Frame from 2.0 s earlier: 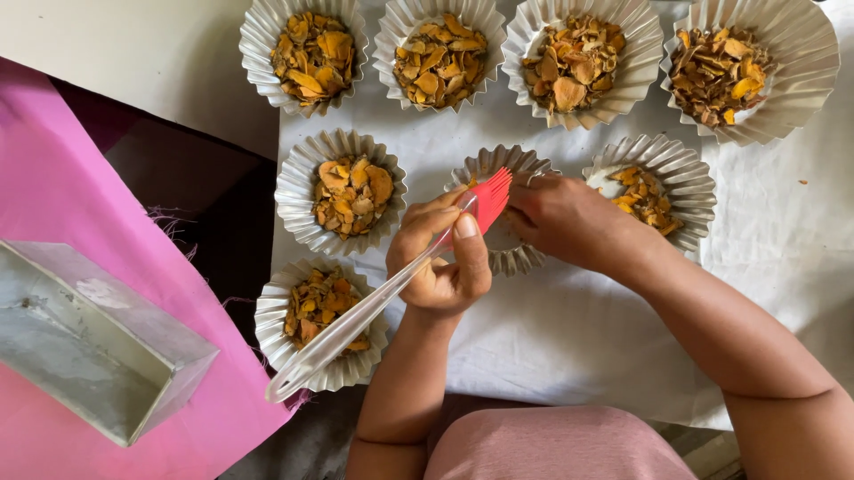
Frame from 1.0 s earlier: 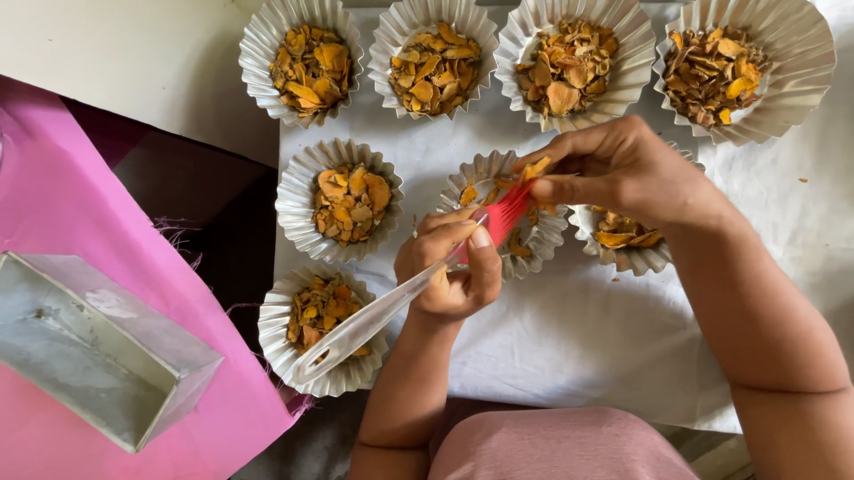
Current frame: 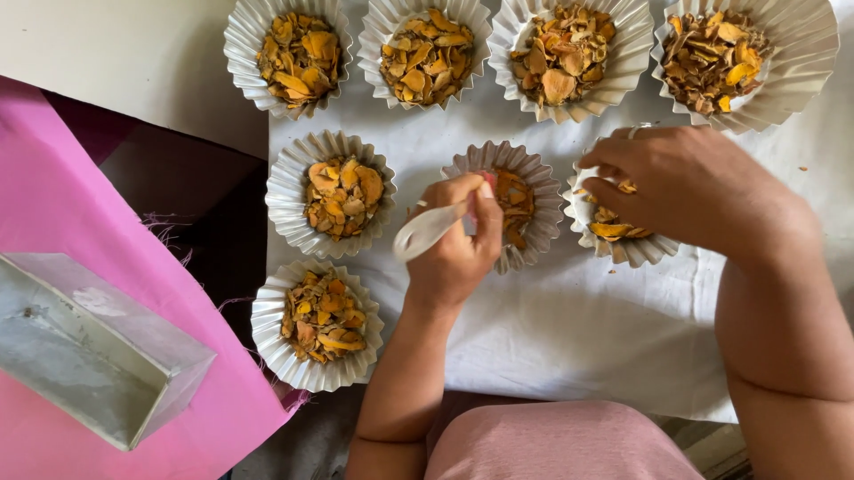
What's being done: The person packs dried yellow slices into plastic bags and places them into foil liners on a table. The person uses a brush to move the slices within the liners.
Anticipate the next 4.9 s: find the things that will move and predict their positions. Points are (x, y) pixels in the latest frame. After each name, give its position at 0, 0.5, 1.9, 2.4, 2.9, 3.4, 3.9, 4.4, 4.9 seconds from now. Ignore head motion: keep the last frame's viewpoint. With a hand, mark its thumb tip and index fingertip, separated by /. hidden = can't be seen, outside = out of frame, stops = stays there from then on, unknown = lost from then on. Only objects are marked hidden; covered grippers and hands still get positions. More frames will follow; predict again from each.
red silicone brush with clear handle: (454, 213) (410, 246) (406, 282) (422, 286) (496, 201) (379, 259) (383, 259) (384, 260) (374, 263)
left hand: (484, 187)/(479, 178) (450, 192)/(448, 190) (449, 229)/(436, 221) (474, 234)/(460, 228) (515, 204)/(516, 200) (431, 204)/(422, 195) (441, 201)/(433, 195) (444, 201)/(433, 192) (432, 207)/(424, 198)
right hand: (591, 185)/(589, 165) (497, 233)/(493, 197) (539, 181)/(526, 165) (556, 166)/(537, 150) (658, 192)/(647, 190) (493, 220)/(496, 184) (479, 222)/(489, 210) (491, 210)/(502, 208) (503, 213)/(496, 202)

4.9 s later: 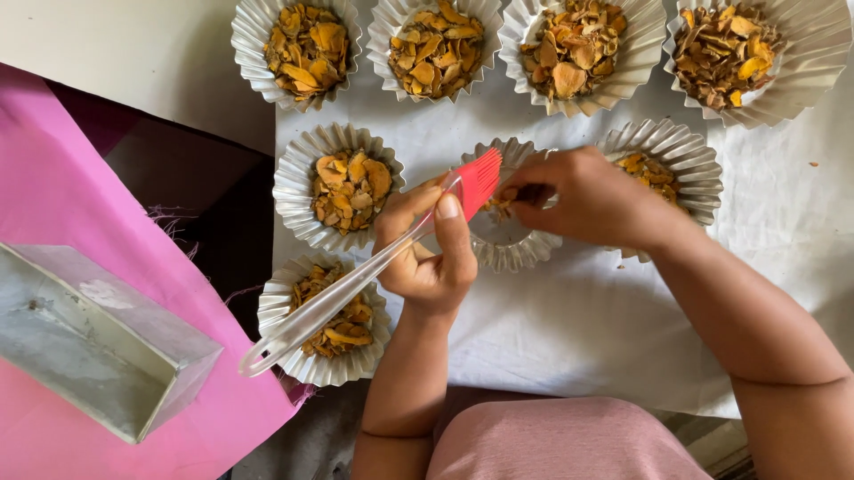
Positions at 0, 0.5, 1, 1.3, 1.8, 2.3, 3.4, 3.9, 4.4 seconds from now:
red silicone brush with clear handle: (388, 253) (423, 271) (441, 285) (422, 267) (498, 192) (386, 253) (396, 259) (394, 257) (426, 278)
left hand: (446, 197)/(438, 189) (472, 216)/(469, 211) (495, 230)/(489, 222) (465, 207)/(449, 201) (520, 190)/(520, 187) (430, 200)/(418, 188) (451, 197)/(440, 188) (445, 199)/(434, 190) (470, 244)/(452, 235)
right hand: (513, 207)/(506, 195) (535, 200)/(523, 185) (535, 224)/(515, 208) (624, 202)/(602, 184) (663, 181)/(694, 197) (502, 214)/(500, 192) (503, 212)/(501, 214) (507, 211)/(508, 211) (562, 188)/(547, 181)

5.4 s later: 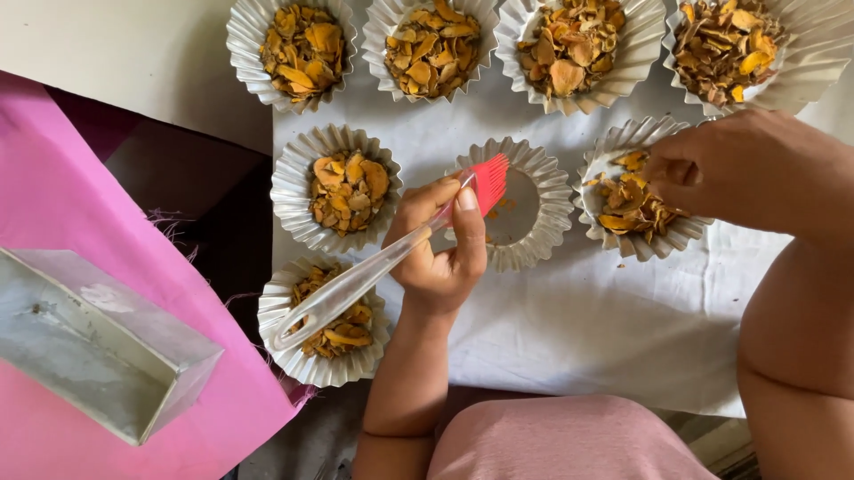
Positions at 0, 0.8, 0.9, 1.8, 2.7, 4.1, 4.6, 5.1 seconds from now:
red silicone brush with clear handle: (410, 241) (392, 268) (391, 271) (399, 266) (400, 274) (418, 305) (409, 299) (397, 297)
fluted foil liner: (506, 204) (506, 204) (506, 204) (506, 204) (506, 204) hidden hidden outside
left hand: (464, 193)/(453, 183) (443, 206)/(434, 197) (444, 207)/(436, 201) (452, 205)/(443, 196) (452, 222)/(435, 216) (455, 266)/(441, 260) (451, 257)/(437, 251) (449, 236)/(434, 230)
right hand: (671, 176)/(694, 194) (476, 239)/(505, 209) (473, 239)/(502, 203) (499, 213)/(507, 214) (594, 192)/(585, 178) unknown

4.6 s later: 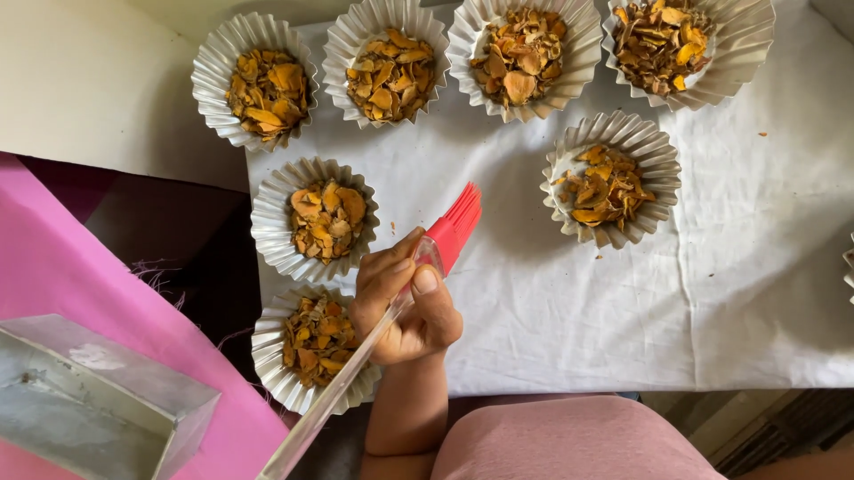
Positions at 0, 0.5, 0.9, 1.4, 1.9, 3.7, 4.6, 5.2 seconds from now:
red silicone brush with clear handle: (388, 317) (375, 317) (420, 310) (353, 374) (319, 282) (324, 274) stops
fluted foil liner: hidden (803, 152) (779, 146) (785, 156) stops
fluted foil liner: (611, 179) (611, 179) (611, 179) (611, 179) (606, 181) (506, 215) (492, 239) (492, 239)
small clear plastic bag: hidden hidden hidden hidden hidden (811, 43) (625, 246) (634, 258)
left hand: (422, 272)/(408, 268) (416, 253)/(401, 249) (469, 253)/(450, 236) (336, 319)/(352, 319) (289, 279)/(318, 233) (488, 275)/(490, 269) (604, 264)/(602, 222) (599, 282)/(625, 264)

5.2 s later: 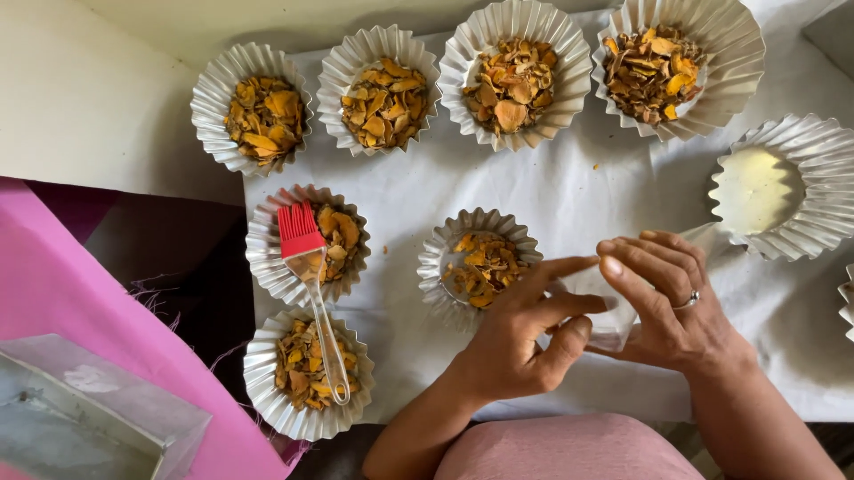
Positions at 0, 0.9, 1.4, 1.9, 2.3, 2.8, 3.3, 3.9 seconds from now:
small clear plastic bag: (617, 296) (647, 340) (631, 313) (601, 285) (547, 242) (549, 232) (547, 218) (550, 203)
bunch of dried yellow slices: (486, 268) (486, 268) (490, 266) (483, 268) (487, 255) (504, 256) (487, 265) (497, 222)
left hand: (581, 319)/(608, 302) (492, 280)/(476, 255) (459, 297)/(480, 252) (475, 278)/(484, 251) (500, 259)/(507, 236) (520, 256)/(514, 204) (477, 330)/(479, 293) (488, 235)/(479, 192)
right hand: (571, 324)/(609, 263) (637, 347)/(665, 293) (566, 357)/(626, 272) (535, 326)/(582, 238) (510, 287)/(516, 188) (503, 272)/(518, 175) (513, 277)/(538, 158) (512, 257)/(534, 141)

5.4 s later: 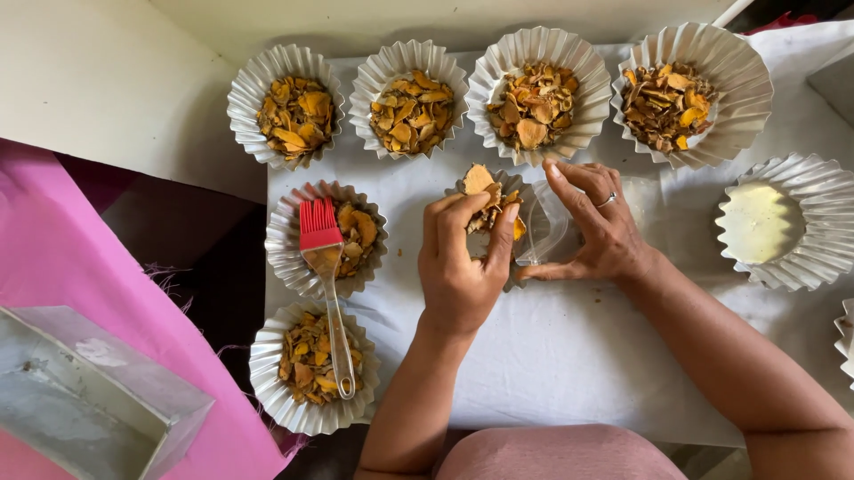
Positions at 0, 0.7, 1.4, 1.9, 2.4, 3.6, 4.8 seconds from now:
bunch of dried yellow slices: (491, 203) (537, 221) (540, 223) (539, 222) (541, 223) (547, 227) (545, 229)
left hand: (512, 207)/(487, 192) (539, 222)/(540, 209) (506, 259)/(504, 203) (496, 251)/(504, 219) (517, 233)/(511, 204) (500, 260)/(506, 231) (523, 223)/(530, 197)

